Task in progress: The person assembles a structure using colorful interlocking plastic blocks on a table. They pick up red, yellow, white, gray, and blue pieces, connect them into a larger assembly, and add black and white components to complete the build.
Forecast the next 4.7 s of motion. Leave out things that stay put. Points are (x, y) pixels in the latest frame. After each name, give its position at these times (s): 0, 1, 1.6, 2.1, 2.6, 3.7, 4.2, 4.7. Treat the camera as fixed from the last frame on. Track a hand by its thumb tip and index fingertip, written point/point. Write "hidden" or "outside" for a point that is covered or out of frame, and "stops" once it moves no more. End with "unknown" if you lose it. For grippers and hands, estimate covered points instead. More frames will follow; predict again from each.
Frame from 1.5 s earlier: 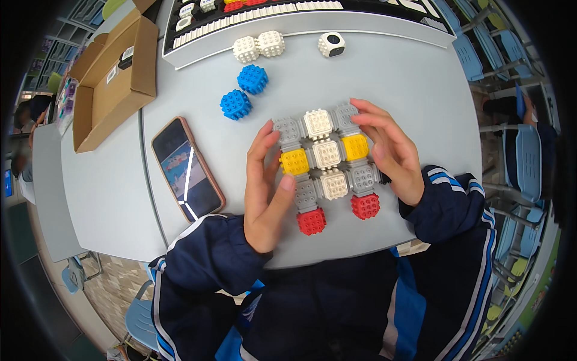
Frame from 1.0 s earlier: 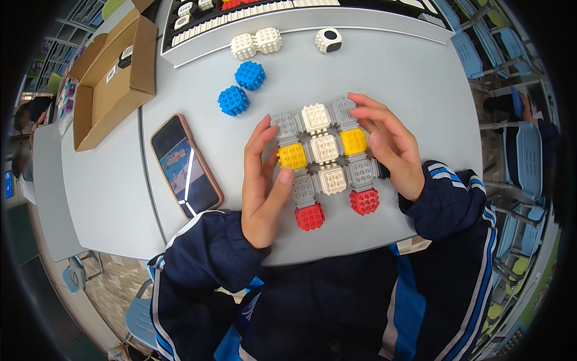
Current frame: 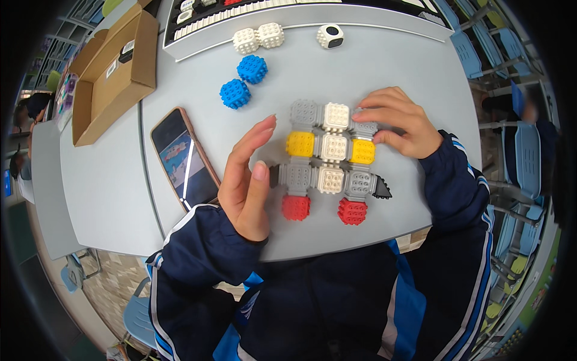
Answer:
multicolored block assembly: (333, 155) (331, 137) (329, 139) (329, 139) (328, 138) (323, 130) (322, 135) (328, 133)
left hand: (261, 168)/(268, 129) (273, 158)/(271, 117) unknown
right hand: (374, 141)/(359, 117) (368, 174)/(387, 152) (365, 176)/(387, 158) (365, 176)/(385, 158) (364, 176)/(386, 158) (370, 154)/(374, 125) (367, 164)/(373, 137) (367, 173)/(392, 156)

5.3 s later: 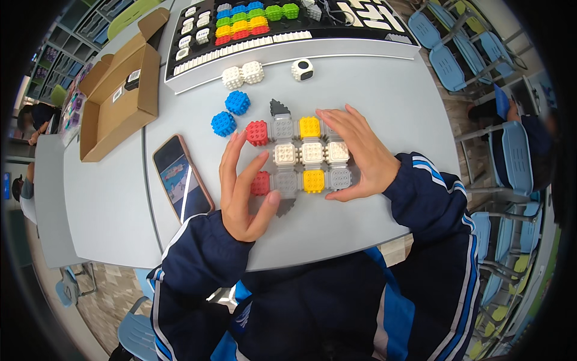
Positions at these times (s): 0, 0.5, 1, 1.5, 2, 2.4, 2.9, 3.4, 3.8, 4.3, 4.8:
multicolored block assembly: (304, 153) (350, 143) (378, 99) (373, 89) (374, 86) (379, 85) stops
blue studded block: (224, 124) (224, 124) (224, 124) (224, 124) (224, 124) (224, 124) (224, 124) (224, 124) (232, 123) (283, 167) (295, 178)
blue studded block: (237, 102) (237, 102) (237, 102) (237, 102) (237, 102) (237, 102) (237, 102) (237, 102) (243, 106) (315, 157) (331, 169)
left hand: (272, 191)/(264, 152) (270, 183)/(266, 152) (274, 184)/(273, 156) (270, 180)/(272, 156) (273, 179)/(277, 159) (275, 179)/(278, 158) (274, 177)/(277, 155) (252, 146)/(217, 113) (242, 139)/(225, 109) (288, 182)/(282, 156) (292, 192)/(293, 164)
right hand: (330, 191)/(321, 119) (371, 177)/(373, 116) (367, 147)/(399, 99) (368, 127)/(390, 93) (371, 124)/(393, 88) (377, 120)/(395, 86) (384, 118)/(400, 84) (281, 118)/(255, 95) (260, 109)/(242, 92) (327, 168)/(321, 146) (339, 183)/(331, 153)

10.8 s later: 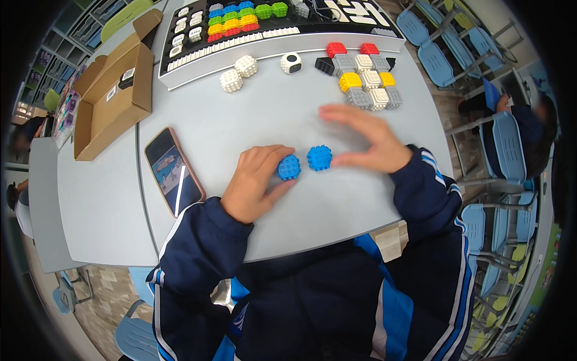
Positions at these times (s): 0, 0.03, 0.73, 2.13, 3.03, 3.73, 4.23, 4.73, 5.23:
blue studded block: (288, 168) (289, 168) hidden (273, 155) (273, 160) (277, 166) (271, 151) (278, 169) (278, 166)
gray connector plate: hidden hidden hidden (290, 142) (288, 148) (290, 155) (274, 136) (277, 154) (279, 152)
gray connector plate: hidden hidden hidden (293, 136) (293, 145) (295, 152) (277, 130) (277, 148) (281, 146)
right hand: (329, 160)/(320, 126) (339, 139)/(332, 107) (377, 25)/(384, 13) (295, 147)/(291, 133) (288, 168)/(282, 144) (288, 176)/(283, 150) (273, 175)/(267, 121) (287, 179)/(269, 142) (290, 176)/(274, 140)

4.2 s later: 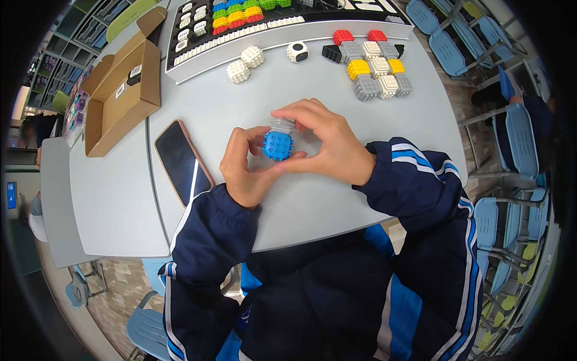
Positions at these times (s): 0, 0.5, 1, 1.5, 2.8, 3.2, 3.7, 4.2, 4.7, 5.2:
blue studded block: (278, 145) (285, 163) (286, 160) (284, 159) (301, 179) (301, 179) (301, 179) (301, 179) (296, 166) (291, 171)
blue studded block: (327, 155) (327, 155) (327, 155) (327, 155) (332, 168) (331, 174) (331, 148) (328, 149) (326, 132) (323, 150)
gray connector plate: (280, 130) (284, 148) (286, 146) (291, 146) hidden hidden (303, 164) (303, 164) (300, 153) (294, 158)
gray connector plate: (283, 124) (284, 142) (288, 140) (318, 113) (328, 157) (327, 163) (333, 136) (331, 136) (327, 118) (322, 136)
left hand: (291, 158)/(265, 124) (299, 164)/(279, 135) (299, 163)/(284, 124) (303, 176)/(293, 139) (319, 186)/(321, 151) (320, 193)/(320, 165) (307, 196)/(289, 134) (246, 200)/(211, 164) (309, 188)/(305, 143) (302, 191)/(297, 154)
right hand: (280, 169)/(272, 115) (295, 173)/(275, 136) (298, 170)/(280, 133) (330, 114)/(312, 102) (340, 186)/(326, 154) (338, 195)/(324, 162) (335, 168)/(329, 133) (331, 172)/(324, 134) (319, 155)/(318, 117) (319, 164)/(317, 133)

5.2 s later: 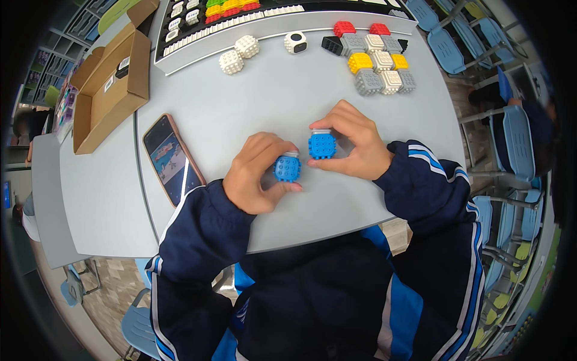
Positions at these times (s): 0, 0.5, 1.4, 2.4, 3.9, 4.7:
blue studded block: (288, 168) (283, 156) (285, 153) (292, 161) stops
blue studded block: (322, 146) (321, 124) (288, 113) (292, 114) (291, 110) (287, 112)
gray connector plate: (290, 154) (285, 142) (286, 138) (288, 148) stops
gray connector plate: (321, 132) (321, 110) (279, 102) (288, 100) (287, 97) hidden
gray connector plate: hidden hidden hidden hidden (322, 101) (289, 106)
left hand: (298, 189)/(293, 150) (294, 174)/(289, 137) (290, 173)/(278, 132) (300, 179)/(283, 129) (297, 125)/(288, 87) (293, 125)/(281, 94)
right hand: (316, 161)/(315, 128) (314, 141)/(311, 105) (299, 131)/(279, 97) (398, 13)/(405, 0) (329, 102)/(319, 91) (292, 109)/(288, 95)

